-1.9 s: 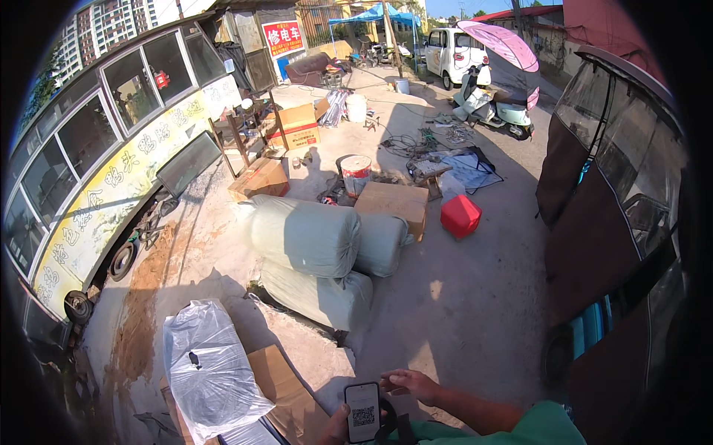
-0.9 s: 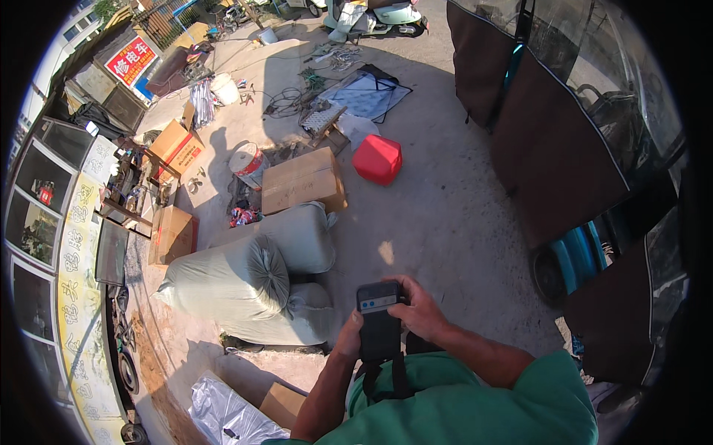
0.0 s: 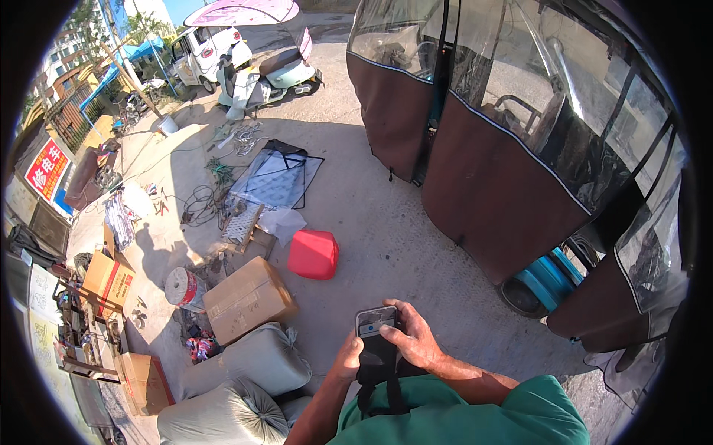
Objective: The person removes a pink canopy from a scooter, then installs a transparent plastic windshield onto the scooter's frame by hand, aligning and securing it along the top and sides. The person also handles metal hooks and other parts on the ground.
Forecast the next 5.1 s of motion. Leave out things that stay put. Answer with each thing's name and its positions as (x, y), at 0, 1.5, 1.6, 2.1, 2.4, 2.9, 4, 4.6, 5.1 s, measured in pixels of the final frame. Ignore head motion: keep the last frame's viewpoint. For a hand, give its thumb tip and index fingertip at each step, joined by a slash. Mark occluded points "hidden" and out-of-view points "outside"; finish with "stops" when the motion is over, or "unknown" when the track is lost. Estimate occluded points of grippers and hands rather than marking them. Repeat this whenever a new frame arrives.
black smartphone: (378, 334) (368, 121) (370, 118) (440, 104) (453, 116) (464, 135) hidden hidden hidden
left hand: (354, 339)/(381, 320) (346, 108)/(368, 118) (346, 107)/(367, 117) (330, 160)/(338, 170) (333, 177)/(340, 189) (334, 187)/(341, 200) (324, 221)/(330, 234) (285, 173)/(289, 181) (290, 162)/(295, 170)
right hand: (382, 329)/(386, 304) (385, 119)/(362, 130) (387, 114)/(363, 124) (441, 101)/(436, 104) (461, 109)/(453, 110) (476, 125)/(467, 128) (466, 117)/(462, 127) (380, 116)/(382, 128) (359, 126)/(355, 133)

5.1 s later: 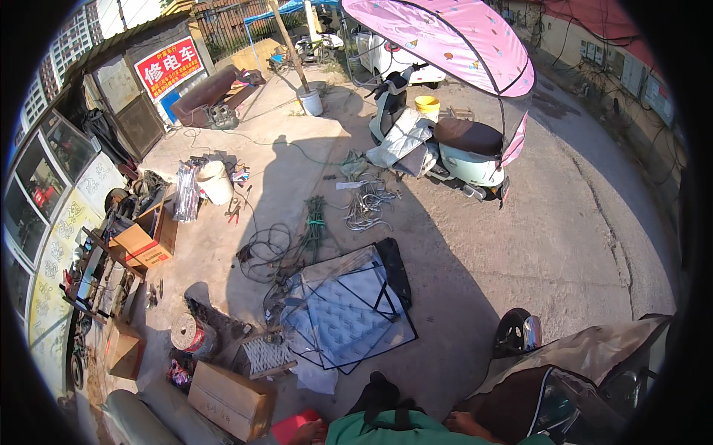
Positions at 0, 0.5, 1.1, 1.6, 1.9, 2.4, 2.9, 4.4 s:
left hand: (318, 417)/(319, 420) (319, 334)/(321, 339) (361, 260)/(362, 270) (326, 187)/(329, 195) (263, 143)/(265, 150) (305, 99)/(307, 103) (327, 93)/(328, 94) (351, 94)/(352, 97)
right hand: (456, 408)/(441, 413) (471, 345)/(467, 351) (475, 198)/(475, 203) (390, 84)/(390, 88) (353, 54)/(361, 52) (349, 45)/(353, 42) (348, 41)/(352, 39) (348, 32)/(355, 33)

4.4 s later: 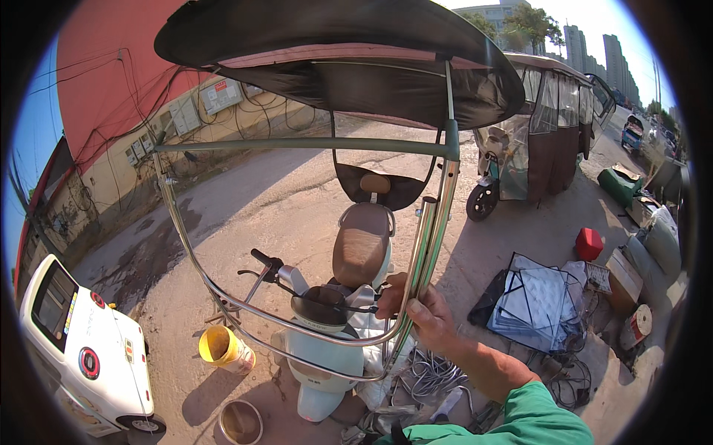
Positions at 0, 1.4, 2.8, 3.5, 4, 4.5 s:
left hand: (326, 442)/(329, 441) (337, 356)/(328, 334) (154, 157)/(169, 151) (152, 164)/(170, 158) (169, 282)/(183, 266) (409, 402)/(416, 398)
right hand: (415, 297)/(392, 283) (459, 176)/(437, 162) (484, 162)/(456, 158) (492, 161)/(461, 158) (539, 268)/(516, 259) (504, 388)/(499, 388)

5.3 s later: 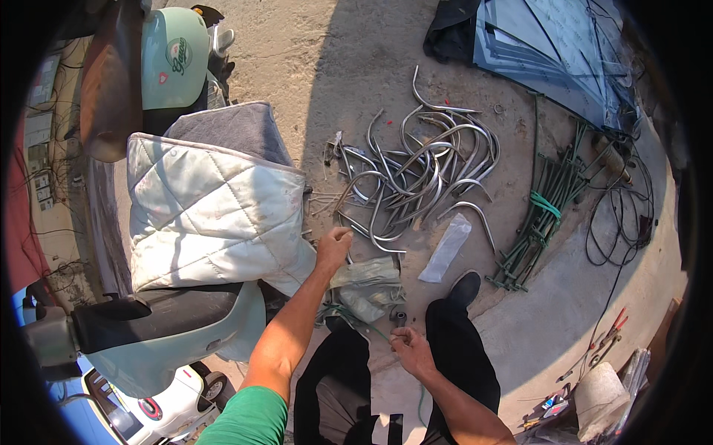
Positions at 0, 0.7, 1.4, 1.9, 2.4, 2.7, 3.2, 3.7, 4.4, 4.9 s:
left hand: (348, 235)/(348, 232) (338, 188)/(334, 185) (336, 409)/(341, 401) outside/(251, 443) unknown
right hand: (391, 339)/(391, 335) (402, 343)/(400, 327) (334, 412)/(340, 406) outside unknown

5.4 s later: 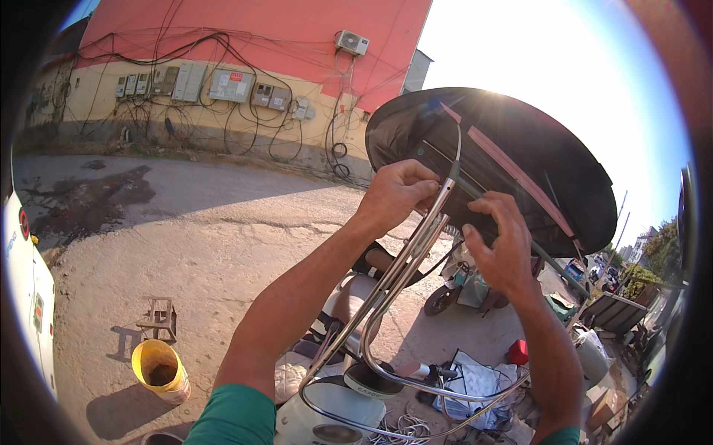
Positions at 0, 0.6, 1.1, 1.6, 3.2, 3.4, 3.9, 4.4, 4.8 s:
left hand: (433, 184)/(433, 184) (427, 173)/(439, 177) (392, 175)/(408, 187) (221, 418)/(222, 415) outside outside (462, 418)/(460, 420) (470, 413)/(469, 415) (456, 421)/(455, 425)
right hand: (471, 229)/(477, 206) (469, 235)/(475, 209) (494, 307)/(504, 284) outside outside outside outside outside (513, 443)/outside

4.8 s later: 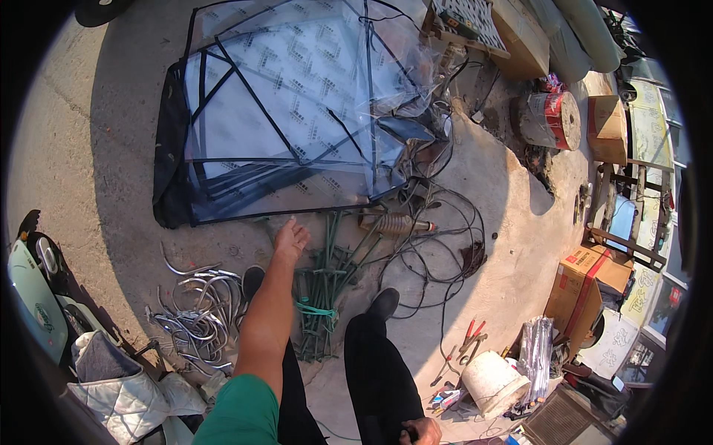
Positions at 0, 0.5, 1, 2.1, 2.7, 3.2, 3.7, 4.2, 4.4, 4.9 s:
clear plastic windshield with black trim: (290, 111) (302, 104) (284, 77) (121, 196) (78, 391) outside outside outside hidden hidden
left hand: (292, 216)/(296, 221) (302, 178)/(310, 183) (245, 96)/(262, 100) unknown
right hand: (403, 435)/(405, 426) (411, 431)/(413, 424) (412, 433)/(412, 424) outside/(371, 391) outside unknown

